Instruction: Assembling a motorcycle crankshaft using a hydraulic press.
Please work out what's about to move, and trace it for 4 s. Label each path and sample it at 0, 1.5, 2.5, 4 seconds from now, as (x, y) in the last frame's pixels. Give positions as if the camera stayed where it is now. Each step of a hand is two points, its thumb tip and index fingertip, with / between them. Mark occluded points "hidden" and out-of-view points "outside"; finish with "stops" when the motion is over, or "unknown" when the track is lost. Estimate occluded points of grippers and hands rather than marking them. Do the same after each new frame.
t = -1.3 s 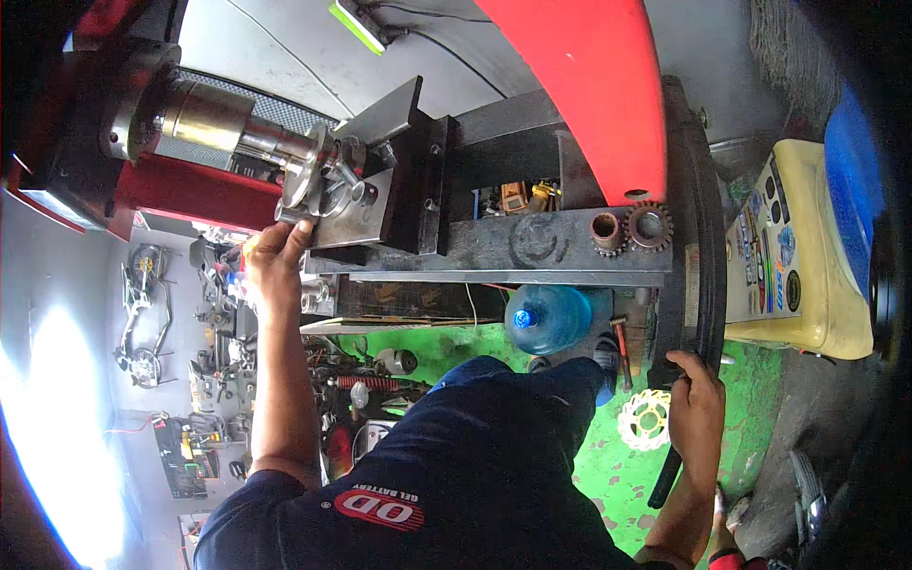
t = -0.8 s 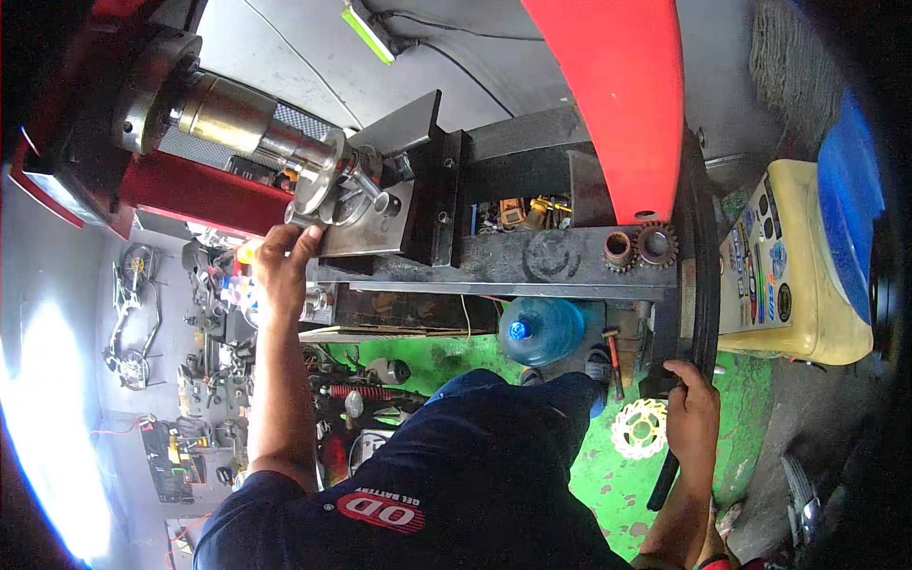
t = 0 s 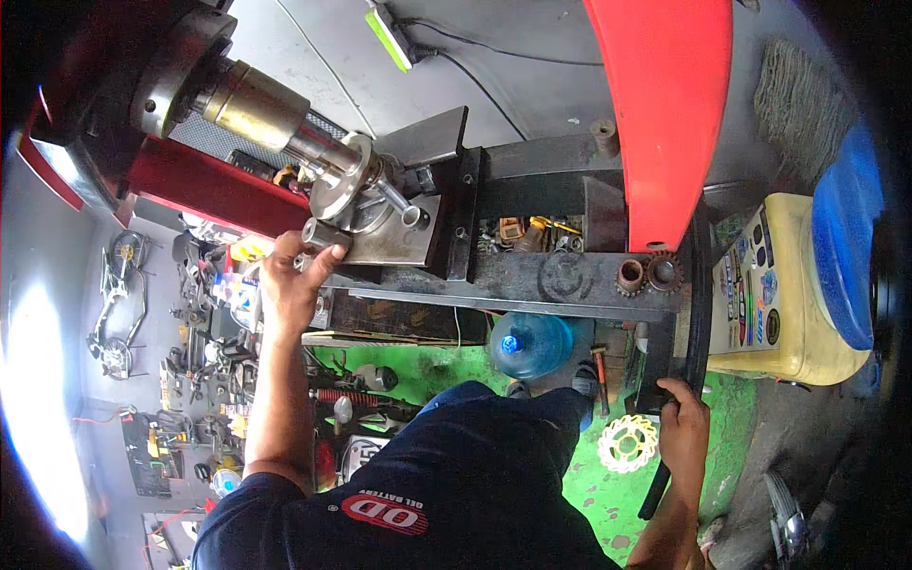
black press pump lever: (695, 349) (732, 372) (851, 183) (800, 309)
small steel cylinder spacer: (326, 237) (333, 234) (351, 231) (355, 233)
left hand: (341, 251)/(324, 251) (356, 254)/(336, 260) (365, 255)/(349, 242) (366, 256)/(350, 243)
right hand: (676, 407)/(667, 386) (745, 370)/(715, 363) (856, 175)/(821, 204) (836, 293)/(780, 335)

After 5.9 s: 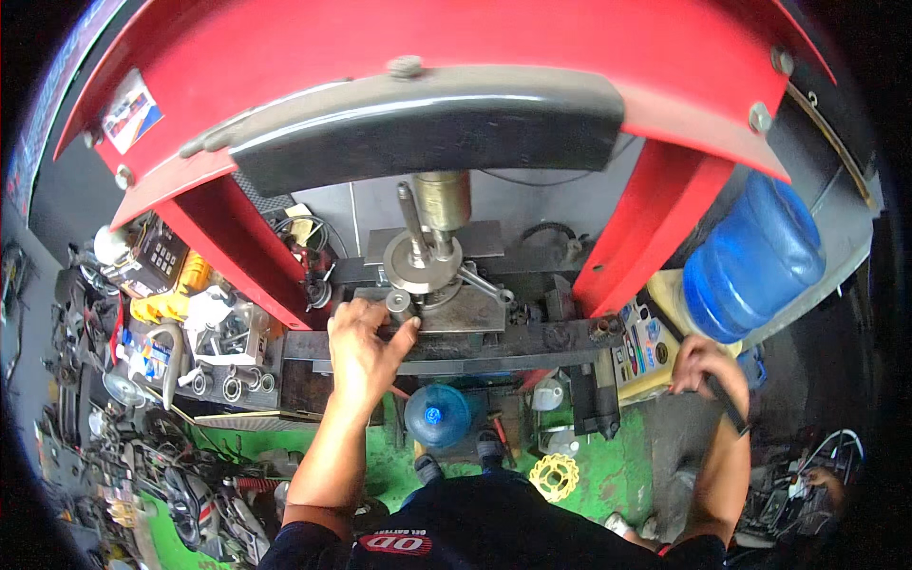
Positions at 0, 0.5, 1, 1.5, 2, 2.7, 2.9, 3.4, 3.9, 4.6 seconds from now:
black press pump lever: (694, 363) (695, 320) (657, 377) (632, 396) (633, 384) (720, 307) (707, 314) (622, 400) (711, 303) (701, 331)
small steel cylinder spacer: (399, 305) (402, 302) (411, 296) (291, 329) (207, 378) hidden hidden hidden hidden hidden
left hand: (414, 328)/(394, 315) (419, 321)/(392, 305) (426, 316)/(401, 302) (306, 341)/(288, 341) (221, 378)/(212, 382) (375, 319)/(339, 275) (440, 291)/(375, 223) (439, 271)/(387, 228) (434, 270)/(389, 226) (428, 277)/(386, 227)
right hand: (682, 360)/(676, 363) (709, 306)/(687, 324) (657, 401)/(652, 399) (628, 421)/(622, 394) (635, 429)/(642, 402) (762, 337)/(756, 287) (747, 356)/(742, 316) (620, 462)/(635, 435) (744, 346)/(735, 324) (741, 395)/(737, 340)

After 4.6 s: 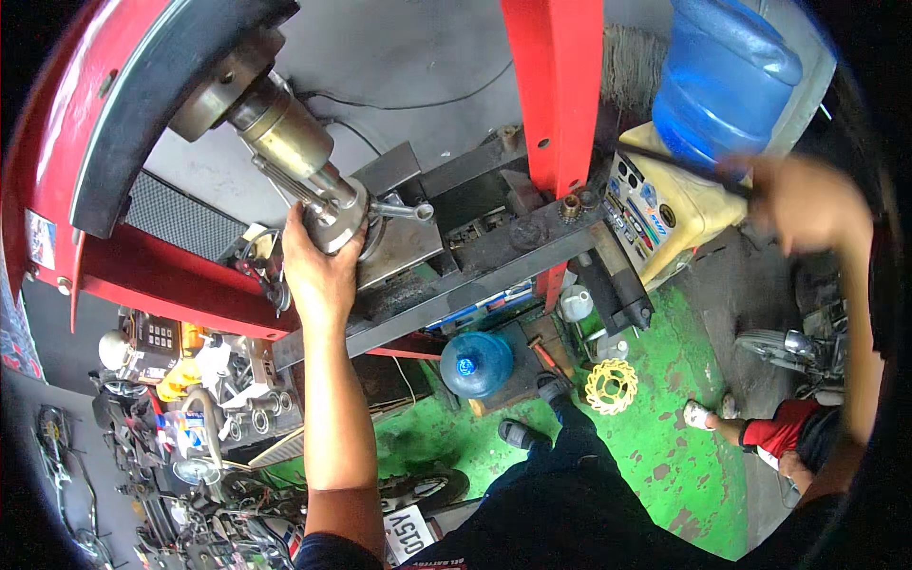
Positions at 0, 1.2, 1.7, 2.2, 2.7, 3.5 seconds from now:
black press pump lever: (691, 168) (693, 100) (632, 259) (687, 112) (643, 251) (621, 247)
right hand: (772, 230)/(739, 166) (748, 124)/(707, 77) (667, 341)/(676, 300) (736, 128)/(706, 77) (684, 333)/(690, 293) (659, 342)/(668, 313)

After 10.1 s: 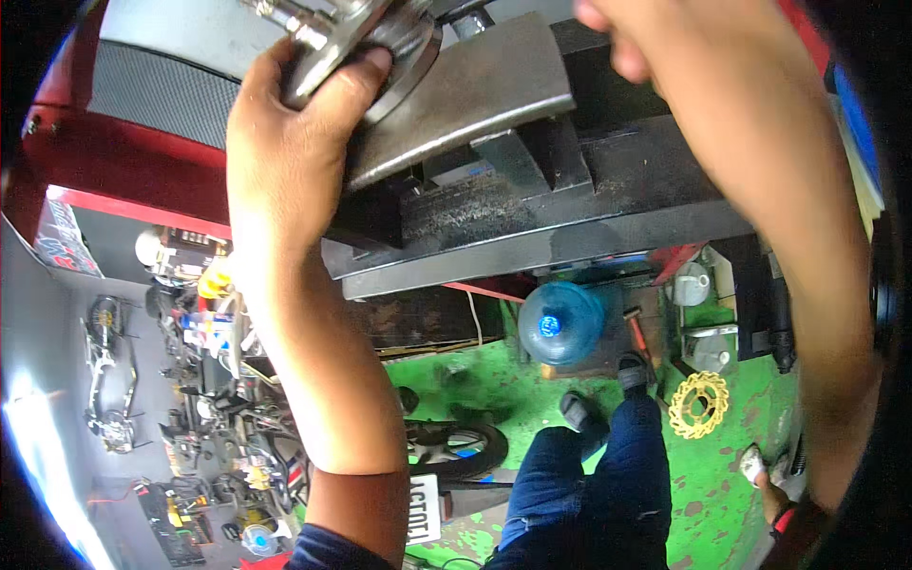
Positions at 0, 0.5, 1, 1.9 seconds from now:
left hand: (385, 57)/(325, 50) (376, 46)/(343, 39) (362, 47)/(333, 36) (379, 60)/(317, 46)
right hand: (619, 15)/(606, 1) outside outside outside

